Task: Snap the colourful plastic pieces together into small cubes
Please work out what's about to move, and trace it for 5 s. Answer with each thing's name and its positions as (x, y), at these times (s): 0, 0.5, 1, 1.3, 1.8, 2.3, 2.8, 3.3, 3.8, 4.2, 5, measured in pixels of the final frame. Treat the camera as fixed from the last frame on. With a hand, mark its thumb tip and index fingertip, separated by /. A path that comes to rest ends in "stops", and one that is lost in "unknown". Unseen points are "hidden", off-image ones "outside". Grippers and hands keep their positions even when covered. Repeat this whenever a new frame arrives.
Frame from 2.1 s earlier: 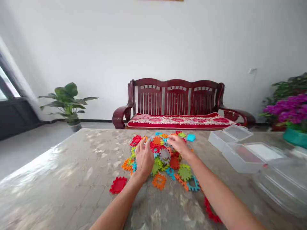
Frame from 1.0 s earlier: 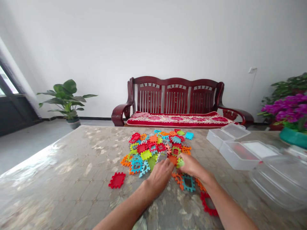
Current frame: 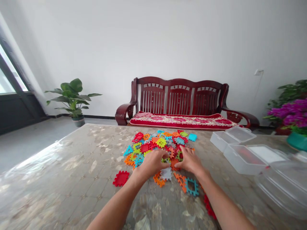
red square frame piece: (209, 207) (209, 207) (209, 207) (209, 207) (209, 207) (209, 207) (209, 207) (209, 207) (209, 207) (209, 207) (214, 212)
blue square frame piece: (192, 187) (192, 187) (192, 187) (192, 187) (194, 190) (209, 181) (213, 185) (210, 179) (194, 177) (209, 189) (216, 202)
orange triangle piece: (181, 181) (181, 181) (181, 181) (181, 181) (181, 182) (196, 178) (201, 181) (196, 173) (183, 176) (173, 163) (155, 152)
orange square piece: (206, 188) (206, 188) (206, 188) (206, 188) (206, 188) (210, 190) (209, 191) (201, 182) (191, 187) (207, 199) (220, 214)
left hand: (167, 164)/(167, 159) (165, 181)/(168, 167) (152, 152)/(157, 141) (158, 157)/(161, 156) (157, 173)/(162, 169) (159, 170)/(164, 170) (168, 171)/(172, 170) (180, 175)/(178, 170) (182, 170)/(179, 174) (173, 157)/(169, 164) (153, 153)/(156, 151)
right hand: (176, 165)/(180, 147) (177, 163)/(178, 150) (167, 144)/(170, 134) (175, 160)/(174, 149) (187, 194)/(184, 178) (203, 183)/(194, 170) (210, 189)/(204, 178) (201, 180)/(197, 173) (187, 181)/(184, 174) (205, 195)/(194, 183) (214, 209)/(204, 199)

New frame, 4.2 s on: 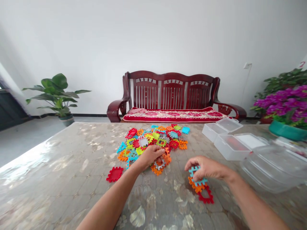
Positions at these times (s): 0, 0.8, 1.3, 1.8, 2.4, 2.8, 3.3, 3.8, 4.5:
solid red square piece: (115, 174) (115, 174) (115, 174) (115, 174) (115, 174) (115, 174) (114, 175) (114, 175) (135, 168)
red square frame piece: (206, 195) (203, 196) (175, 152) hidden hidden hidden hidden hidden hidden
blue square frame piece: (198, 176) (205, 186) (180, 148) hidden hidden hidden hidden hidden hidden
orange triangle piece: (166, 155) (148, 146) (145, 146) (145, 146) hidden hidden hidden hidden hidden
orange square piece: (197, 185) (208, 197) (177, 152) hidden hidden hidden hidden hidden hidden
left hand: (166, 150)/(162, 157) (146, 147)/(149, 145) (126, 160)/(126, 150) (140, 172)/(139, 143) (152, 158)/(152, 144) (158, 149)/(158, 139) (145, 137)/(148, 127) (129, 159)/(128, 149) (139, 184)/(143, 158)
right hand: (195, 182)/(186, 172) (204, 194)/(195, 185) (175, 149)/(174, 146) (168, 144)/(170, 144) (158, 148)/(161, 146) (160, 141)/(160, 140) (168, 140)/(170, 131) (166, 171)/(160, 153) (157, 166)/(154, 152)

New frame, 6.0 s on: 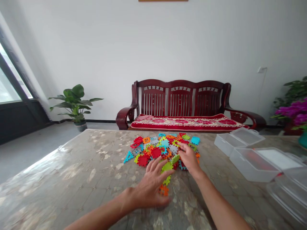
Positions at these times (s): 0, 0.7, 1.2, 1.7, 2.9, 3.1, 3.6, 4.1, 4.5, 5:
pile of colourful plastic pieces: (162, 153) (165, 156) (164, 156) (165, 157) (163, 161) (163, 162) (162, 164) (161, 163) (161, 166) (165, 164)
orange window square piece: (164, 191) (160, 181) (160, 181) hidden hidden hidden hidden hidden hidden hidden
left hand: (165, 200)/(174, 172) (138, 148)/(134, 142) (134, 150)/(131, 145) (134, 147)/(130, 142) (137, 149)/(137, 144) (136, 148)/(136, 144) (135, 147)/(137, 143) (140, 142)/(143, 139) (143, 141)/(145, 141) (164, 137)/(165, 135)
right hand: (179, 151)/(177, 143) (192, 141)/(191, 138) (192, 145)/(190, 142) (184, 132)/(182, 133) unknown

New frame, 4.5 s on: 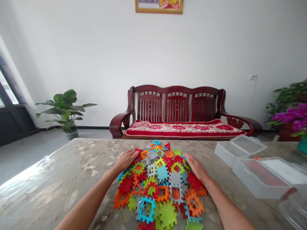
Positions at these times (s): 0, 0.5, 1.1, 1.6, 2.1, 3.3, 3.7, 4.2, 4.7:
left hand: (137, 153)/(140, 151) (161, 146)/(162, 144) (172, 147)/(170, 147) (170, 178)/(174, 162) outside/(170, 197) (152, 179)/(155, 170) (132, 163)/(134, 156) (133, 156)/(133, 150) (138, 154)/(140, 151)

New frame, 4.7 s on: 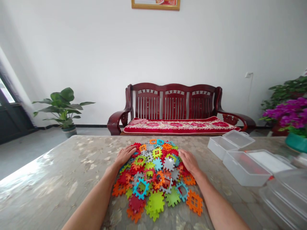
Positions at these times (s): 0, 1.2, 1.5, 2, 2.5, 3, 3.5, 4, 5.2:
lime green frame piece: hidden hidden hidden (184, 161) (184, 161) (184, 158) (187, 157) (188, 155) (191, 152)
left hand: (134, 149)/(137, 147) (133, 145)/(140, 144) (135, 150)/(139, 149) (130, 157)/(133, 155) (133, 160)/(135, 157) stops
right hand: (180, 152)/(176, 152) (179, 153)/(176, 150) (179, 153)/(175, 152) (186, 150)/(182, 151) (183, 155)/(181, 151) (181, 159)/(183, 153) (183, 158)/(184, 156) (187, 153)/(187, 154) (193, 154)/(191, 152)

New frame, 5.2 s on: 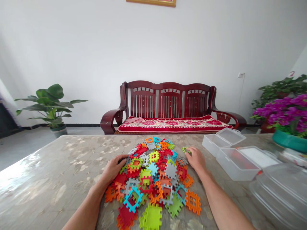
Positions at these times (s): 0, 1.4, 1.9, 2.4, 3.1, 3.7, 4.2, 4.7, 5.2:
grey plastic piece: (190, 153) (197, 152) (197, 153) (196, 152) (198, 154) hidden hidden (211, 166) (211, 166)
right hand: (188, 153)/(186, 150) (198, 152)/(197, 151) (198, 154)/(196, 152) (198, 154)/(195, 151) (200, 156)/(198, 152) (199, 154)/(198, 156) (202, 157)/(197, 155) (198, 155)/(193, 153) (182, 159)/(180, 157)

